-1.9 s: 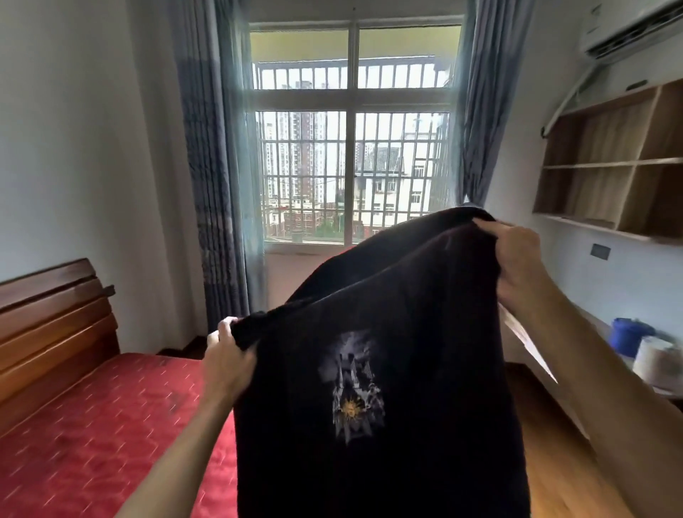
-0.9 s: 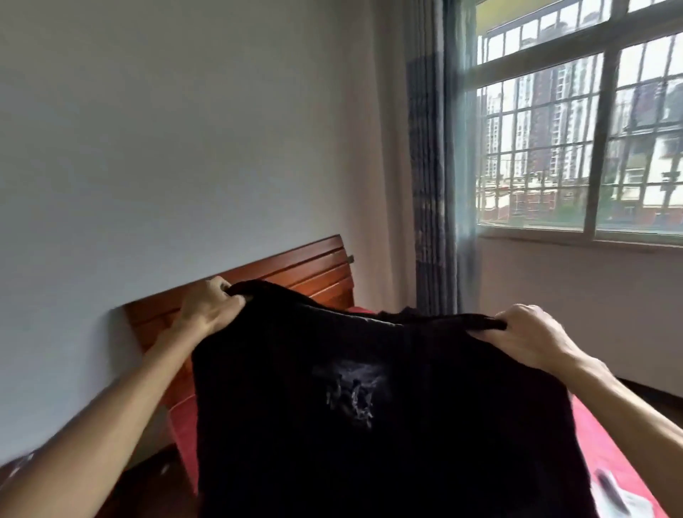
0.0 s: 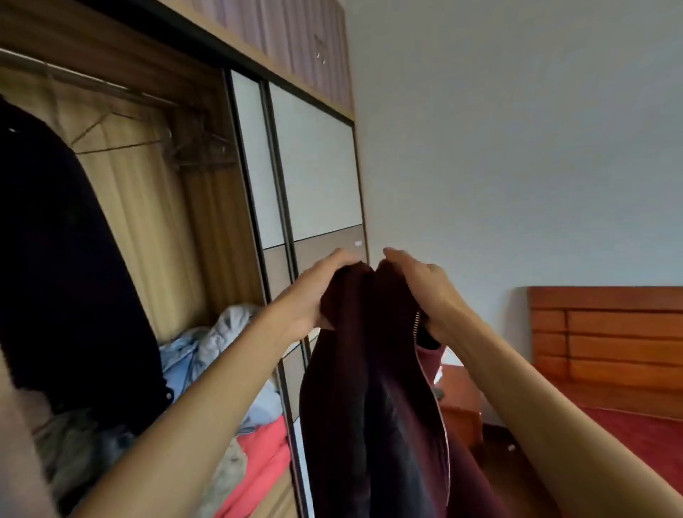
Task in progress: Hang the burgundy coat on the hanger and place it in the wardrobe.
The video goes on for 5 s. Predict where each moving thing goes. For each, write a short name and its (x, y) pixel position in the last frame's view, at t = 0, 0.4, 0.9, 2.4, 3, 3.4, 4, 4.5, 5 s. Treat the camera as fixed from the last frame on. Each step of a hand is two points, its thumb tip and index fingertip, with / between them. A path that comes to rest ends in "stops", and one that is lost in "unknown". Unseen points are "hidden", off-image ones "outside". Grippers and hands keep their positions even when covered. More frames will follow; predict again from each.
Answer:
burgundy zip coat: (374, 401) (218, 366) (173, 304) (109, 270) (177, 361) (244, 414) (340, 450) (404, 472) (414, 466)
blue wire hanger: hidden (63, 121) (63, 121) (55, 136) (183, 258) (254, 314) (414, 395) (478, 482) (456, 451)
left hand: (367, 265)/(366, 282) (249, 285)/(241, 254) (162, 238)/(157, 227) (100, 227)/(87, 202) (190, 316)/(190, 299) (233, 316)/(237, 328) (340, 371)/(345, 356) (401, 381)/(405, 357) (413, 382)/(417, 358)
right hand: (382, 251)/(379, 277) (247, 223)/(237, 275) (198, 196)/(179, 222) (113, 148)/(99, 162) (244, 281)/(252, 305) (306, 329)/(307, 357) (426, 366)/(419, 375) (479, 460)/(484, 484) (450, 424)/(448, 445)

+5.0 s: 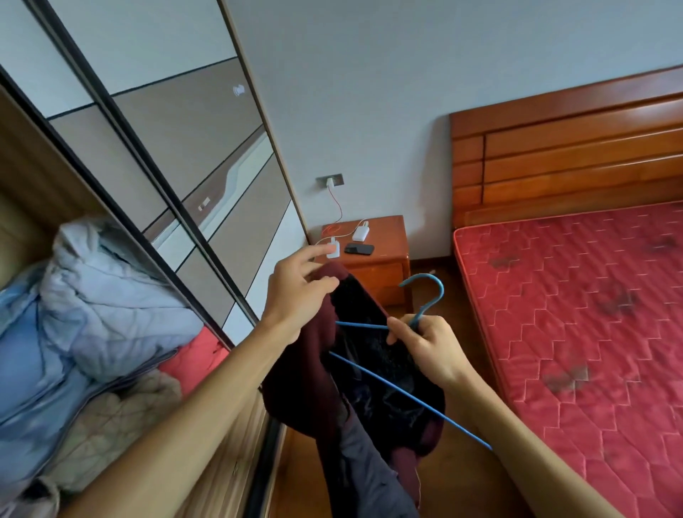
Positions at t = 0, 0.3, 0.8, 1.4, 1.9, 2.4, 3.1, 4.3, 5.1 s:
burgundy zip coat: (352, 390) (335, 380) (300, 362) (295, 395) (286, 404) (293, 371) (297, 366) (171, 329) outside
blue wire hanger: (400, 347) (366, 348) (362, 322) (328, 299) (301, 290) (267, 310) (247, 296) (12, 191) outside
left hand: (335, 282)/(335, 247) (332, 276)/(336, 242) (336, 273)/(306, 295) (298, 278)/(272, 304) (268, 280)/(243, 310) (241, 306)/(227, 328) (233, 301)/(216, 324) (99, 229)/(102, 255) outside
right hand: (389, 318)/(390, 344) (364, 313)/(362, 337) (360, 283)/(359, 314) (396, 390)/(394, 385) (378, 401)/(377, 411) (381, 252)/(385, 279) (395, 233)/(401, 253) (188, 249)/(184, 244) outside/(18, 194)

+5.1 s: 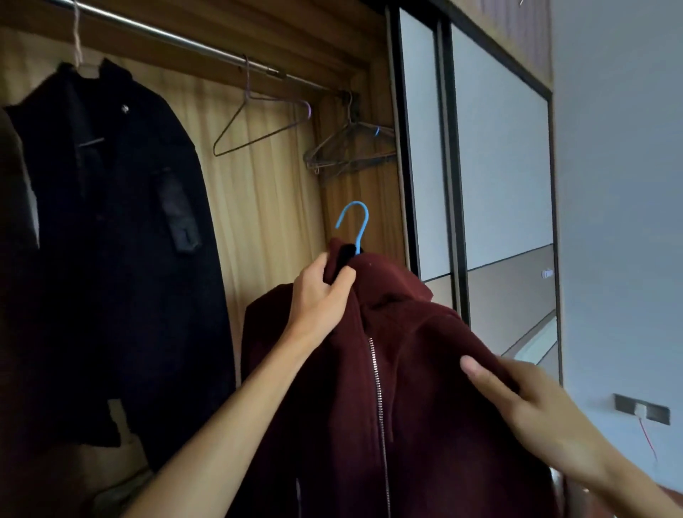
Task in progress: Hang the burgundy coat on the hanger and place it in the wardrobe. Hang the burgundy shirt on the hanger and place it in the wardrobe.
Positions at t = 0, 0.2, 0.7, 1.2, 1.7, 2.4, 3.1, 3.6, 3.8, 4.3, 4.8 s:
burgundy zip coat: (390, 406) (374, 338) (322, 273) (258, 225) (227, 193) (205, 224) (230, 251) (230, 251) hidden hidden hidden
blue wire hanger: (361, 230) (351, 191) (289, 158) (227, 89) (182, 40) (152, 58) (115, 64) hidden hidden hidden hidden
left hand: (349, 269)/(349, 277) (339, 229)/(340, 237) (267, 174)/(248, 192) (210, 138)/(178, 130) (217, 107)/(183, 70) (183, 165)/(172, 125) (320, 284)/(322, 282) (619, 495)/(604, 461) outside unknown
right hand: (463, 361)/(464, 397) (429, 268)/(423, 305) (344, 184)/(335, 199) (277, 101)/(271, 110) (234, 43)/(231, 50) (189, 110)/(203, 121) (360, 281)/(349, 276) outside unknown

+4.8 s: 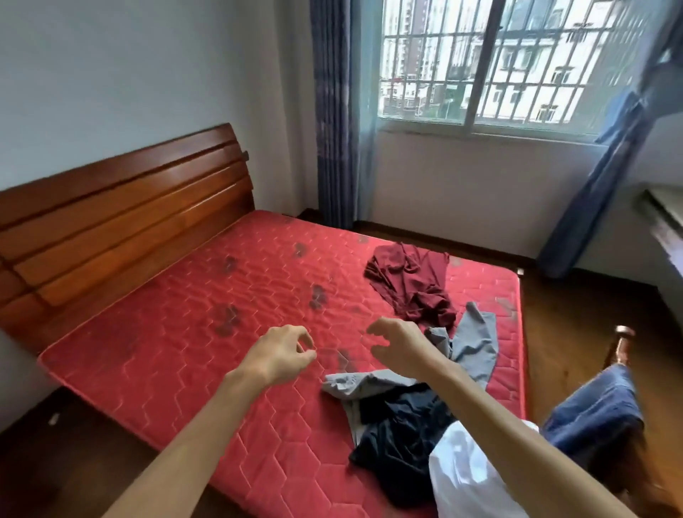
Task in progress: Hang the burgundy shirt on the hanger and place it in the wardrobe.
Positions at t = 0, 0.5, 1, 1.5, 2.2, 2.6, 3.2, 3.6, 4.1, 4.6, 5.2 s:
left hand: (316, 350)/(315, 347) (378, 338)/(378, 338) (591, 428)/(591, 430) outside outside outside outside outside (604, 263)/(600, 267) (507, 273)/(508, 272) (465, 311)/(453, 315)
right hand: (376, 348)/(368, 329) (438, 353)/(430, 343) (679, 472)/(665, 450) outside outside outside outside outside (605, 243)/(589, 246) (510, 258)/(503, 266) (446, 304)/(444, 302)

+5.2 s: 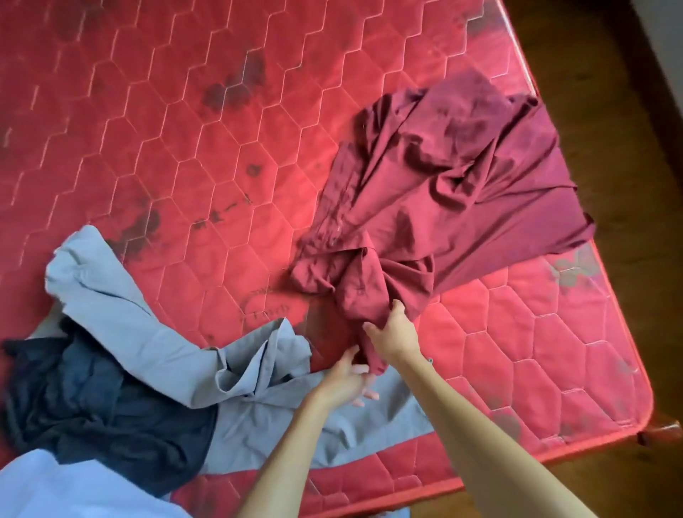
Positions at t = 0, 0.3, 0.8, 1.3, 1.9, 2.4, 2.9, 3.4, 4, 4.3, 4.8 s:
burgundy shirt: (438, 203) (444, 207) (491, 376) hidden hidden hidden hidden hidden hidden hidden hidden
left hand: (370, 378)/(363, 349) (336, 327)/(357, 340) outside unknown
right hand: (370, 326)/(389, 313) (369, 336)/(354, 318) outside unknown

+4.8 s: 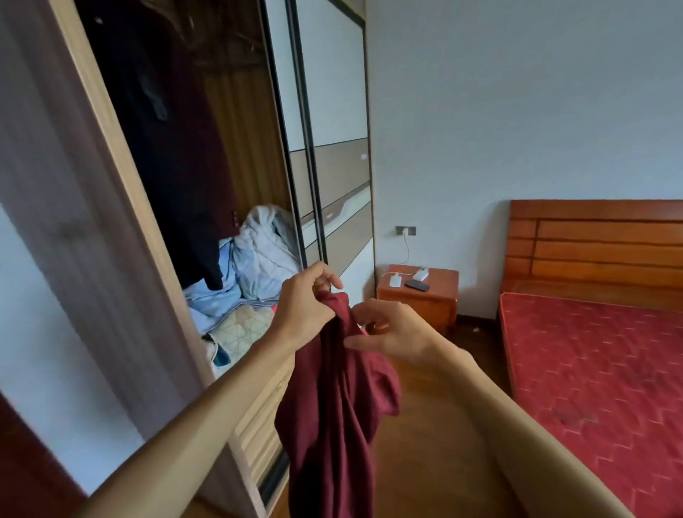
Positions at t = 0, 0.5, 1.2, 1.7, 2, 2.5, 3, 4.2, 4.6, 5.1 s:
burgundy shirt: (336, 406) (307, 309) (299, 257) (330, 264) (321, 254) (283, 193) (235, 155) (246, 181) (278, 224) (307, 243)
purple wire hanger: hidden hidden hidden hidden (223, 50) (223, 50) (223, 50) (248, 102) (275, 166) (324, 181)
left hand: (336, 303)/(337, 292) (277, 249)/(283, 240) (235, 215)/(230, 206) (269, 222)/(263, 229) (259, 201)/(260, 206) (250, 133)/(248, 142) (201, 87)/(206, 82) (234, 140)/(240, 137) (253, 179)/(266, 186) (295, 204)/(297, 205)
right hand: (347, 339)/(347, 325) (318, 223)/(319, 242) (358, 177)/(354, 175) (348, 200)/(349, 205) (314, 189)/(321, 198) (253, 137)/(257, 147) (223, 55)/(213, 67) (268, 121)/(272, 138) (306, 193)/(317, 207) (323, 183)/(315, 186)

